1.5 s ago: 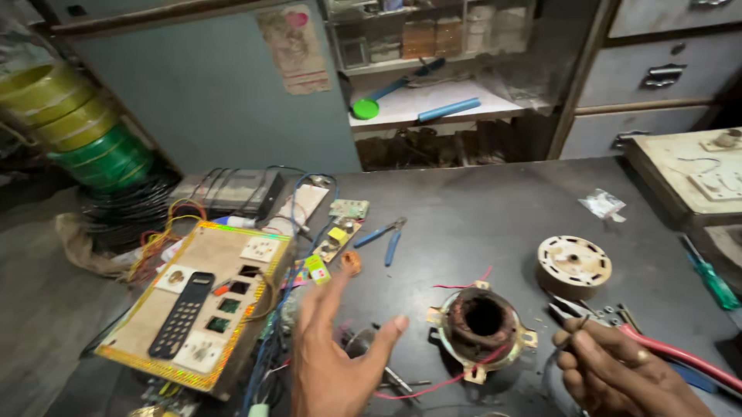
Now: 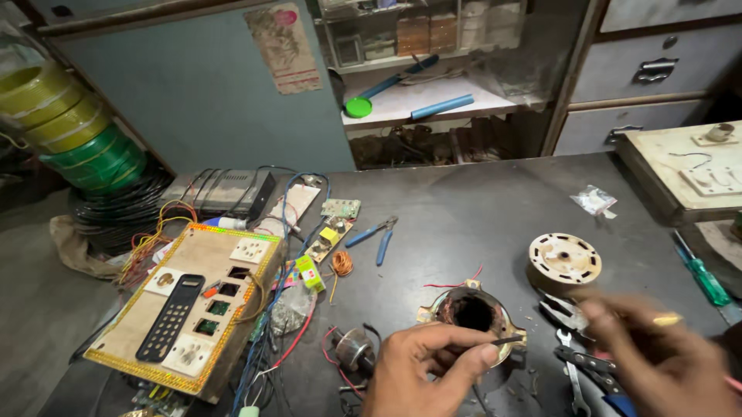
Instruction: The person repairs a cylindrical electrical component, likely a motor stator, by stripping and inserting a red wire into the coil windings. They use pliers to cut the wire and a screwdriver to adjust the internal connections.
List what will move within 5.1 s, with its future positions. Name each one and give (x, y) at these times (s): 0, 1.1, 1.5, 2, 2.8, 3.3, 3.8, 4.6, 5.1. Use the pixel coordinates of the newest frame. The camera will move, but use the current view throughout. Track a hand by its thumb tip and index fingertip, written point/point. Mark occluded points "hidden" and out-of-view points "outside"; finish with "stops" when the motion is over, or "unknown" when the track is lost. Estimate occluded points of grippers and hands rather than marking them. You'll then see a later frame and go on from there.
red-handled combination pliers: (582, 322) (582, 322) (582, 322) (582, 322) (582, 322) (582, 322) (605, 343) (616, 357) (623, 318)
long black insulating sleeve: (501, 342) (520, 354) (508, 344) (516, 349) (507, 331) (467, 306) (473, 306) stops
blue-handled wire stripper: (601, 375) (601, 375) (601, 375) (601, 375) (601, 375) (601, 375) (609, 371) (620, 392) (620, 392)
left hand: (488, 353)/(490, 343) (517, 370)/(515, 364) (498, 356)/(499, 351) (513, 364)/(515, 352) (493, 348)/(497, 333) (465, 326)/(466, 321) (472, 331)/(472, 334) (474, 337)/(470, 331) (475, 337)/(472, 328)
right hand: (594, 319)/(584, 301) (546, 339)/(547, 338) (678, 286)/(669, 291) (552, 357)/(543, 330) (592, 319)/(592, 304) (639, 401)/(642, 339) (630, 388)/(637, 351) (674, 388)/(681, 356) (627, 360)/(636, 329)

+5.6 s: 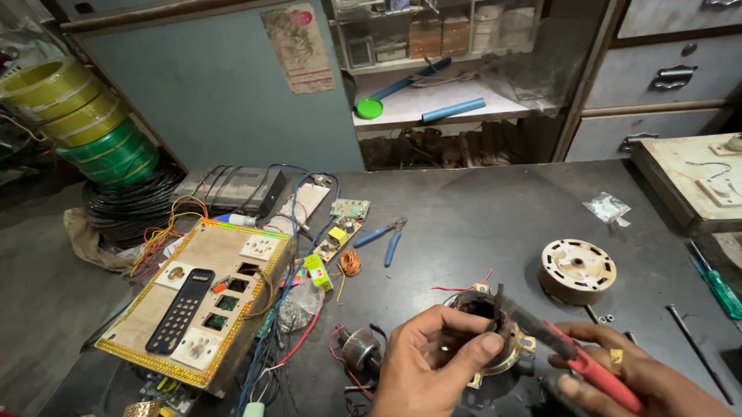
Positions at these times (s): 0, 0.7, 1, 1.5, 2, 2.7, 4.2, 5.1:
red-handled combination pliers: (568, 351) (546, 351) (545, 351) (539, 356) (543, 389) (552, 392) (640, 331) (640, 331)
long black insulating sleeve: (499, 313) (511, 317) (514, 316) (513, 317) hidden hidden hidden hidden
short black sleeve piece: hidden hidden hidden hidden hidden hidden (547, 333) (537, 359)
left hand: (493, 340)/(491, 330) (499, 346)/(497, 339) (498, 346)/(498, 335) (506, 353)/(487, 297) (509, 392)/(516, 337) (515, 398)/(521, 329) (560, 415)/(527, 317) (445, 314)/(398, 258)
right hand: (571, 383)/(569, 358) (547, 388)/(551, 360) (536, 385)/(540, 375) (532, 387)/(544, 375) outside/(542, 405) (545, 408)/(542, 395) (549, 358)/(551, 333) (555, 375)/(552, 358)

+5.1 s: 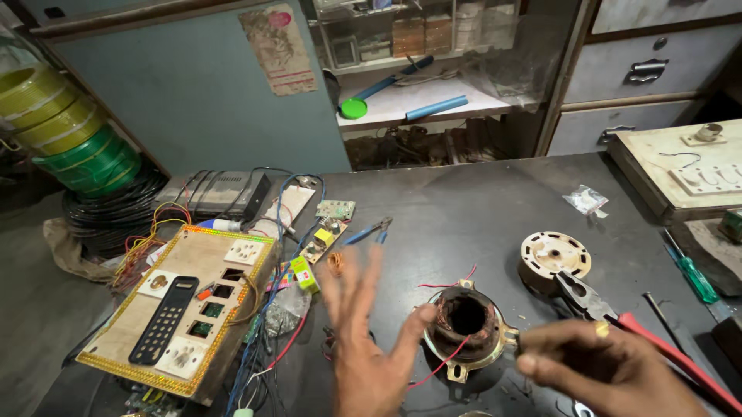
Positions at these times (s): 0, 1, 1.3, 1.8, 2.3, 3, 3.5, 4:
short black sleeve piece: (516, 351) hidden hidden (501, 342) (498, 340) (499, 341) (486, 326) (491, 336)
long dark bolt: (667, 326) (667, 326) (667, 326) (628, 258) (547, 301) (552, 307) hidden hidden
left hand: (423, 312)/(376, 258) (484, 348)/(473, 301) (499, 373)/(492, 319) (491, 353)/(501, 327) (487, 350)/(493, 333) (487, 351)/(493, 333) (480, 341)/(480, 320) (488, 348)/(481, 335)
right hand: (533, 366)/(530, 349) (669, 316)/(675, 302) (665, 335)/(670, 313) (627, 296)/(619, 280) (561, 316)/(559, 298) (554, 320)/(558, 305) (631, 307)/(637, 294) (551, 335)/(549, 322)

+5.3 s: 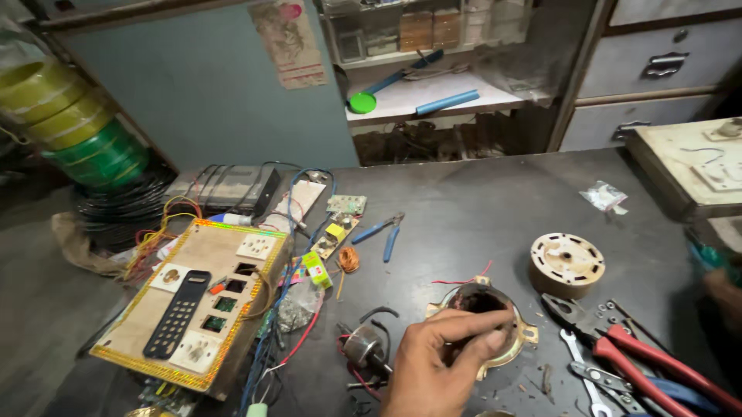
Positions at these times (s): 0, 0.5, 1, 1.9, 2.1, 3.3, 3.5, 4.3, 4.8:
green-handled screwdriver: (712, 259) (637, 317) (610, 317) (597, 328) (596, 329) (529, 370) (546, 360) (526, 366) (524, 368)
short black sleeve piece: (510, 322) (513, 336) (519, 343) (525, 351) (524, 350) (486, 311) (484, 311) (492, 315) (497, 312)
left hand: (498, 342)/(506, 319) (506, 345)/(509, 329) (510, 352)/(515, 334) (519, 365)/(523, 344) (517, 361)/(519, 337) (497, 322)/(502, 324) (502, 324)/(507, 331) (489, 312)/(506, 317) (502, 319)/(516, 325)
right hand: (705, 283)/(713, 279) (685, 303)/(675, 300) (626, 311)/(634, 302) (596, 322)/(600, 311) (592, 324)/(592, 310) (534, 362)/(520, 377) (544, 361)/(548, 354) (530, 359)/(522, 368) (540, 363)/(528, 367)

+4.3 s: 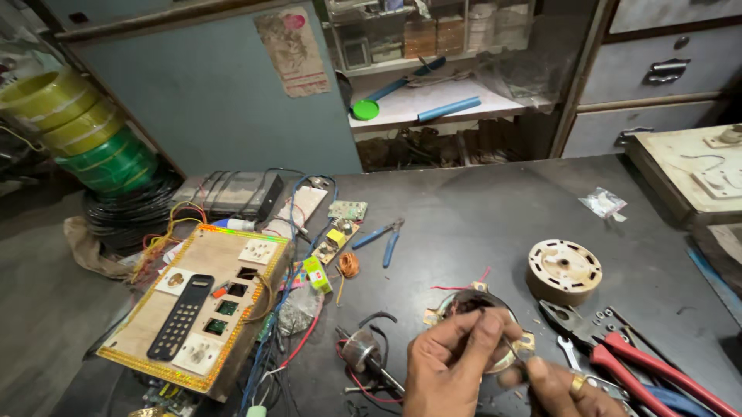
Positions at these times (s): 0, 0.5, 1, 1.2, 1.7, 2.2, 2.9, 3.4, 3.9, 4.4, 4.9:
green-handled screwdriver: (525, 371) (528, 372) (531, 370) (533, 379) (543, 385) (525, 392) (513, 375) (523, 369) (684, 351) hidden hidden
short black sleeve piece: (496, 321) (501, 318) (510, 323) (508, 324) (499, 317) hidden hidden (497, 329) (487, 322) (478, 315) (488, 324)
thin shiny metal rod: hidden hidden hidden hidden hidden hidden hidden hidden hidden (616, 307) (574, 337)
left hand: (493, 317)/(510, 323) (506, 325)/(521, 331) (518, 332)/(528, 347) (514, 334)/(526, 342) (500, 326)/(517, 326) (444, 304)/(459, 306) (480, 313)/(492, 312) (487, 319)/(498, 320) (413, 296)/(426, 289) (458, 307)/(469, 310) (471, 312)/(480, 313)
right hand: (537, 366)/(529, 375) (547, 370)/(535, 374) (535, 370)/(534, 365) (535, 368)/(532, 361) (538, 372)/(526, 380) (519, 383)/(531, 375) (521, 378)/(522, 375) (523, 368)/(529, 357) (645, 337)/(653, 330) (626, 317)/(610, 314) (581, 336)/(565, 335)

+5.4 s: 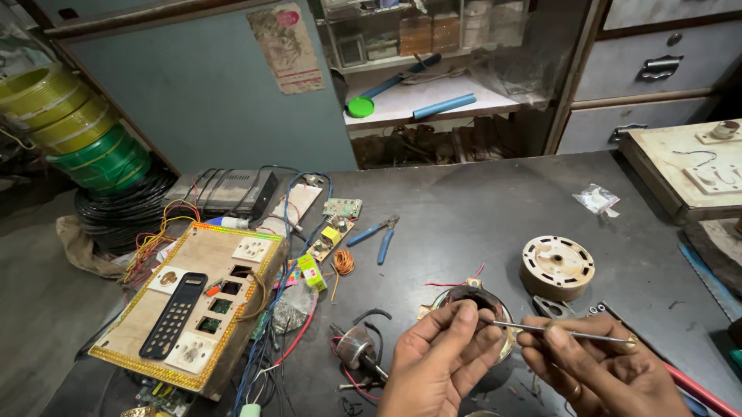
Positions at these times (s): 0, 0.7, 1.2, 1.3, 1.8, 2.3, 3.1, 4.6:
short black sleeve piece: (482, 320) (481, 314) (487, 319) (486, 320) (485, 318) (478, 328) (473, 311) (490, 344)
thin shiny metal rod: (562, 332) (518, 347) (515, 351) (513, 354) (515, 356) (503, 357) (546, 318) (527, 353)
left hand: (465, 310)/(474, 311) (482, 319)/(490, 317) (494, 328)/(500, 328) (495, 326)/(495, 329) (482, 323)/(499, 317) (472, 318)/(478, 318) (467, 321)/(473, 298) (488, 354)/(477, 316)
right hand: (565, 334)/(554, 333) (531, 364)/(529, 366) (527, 366)/(514, 359) (526, 362)/(518, 349) (517, 368)/(510, 360) (510, 370)/(516, 363) (558, 338)/(554, 319) (547, 370)/(545, 357)

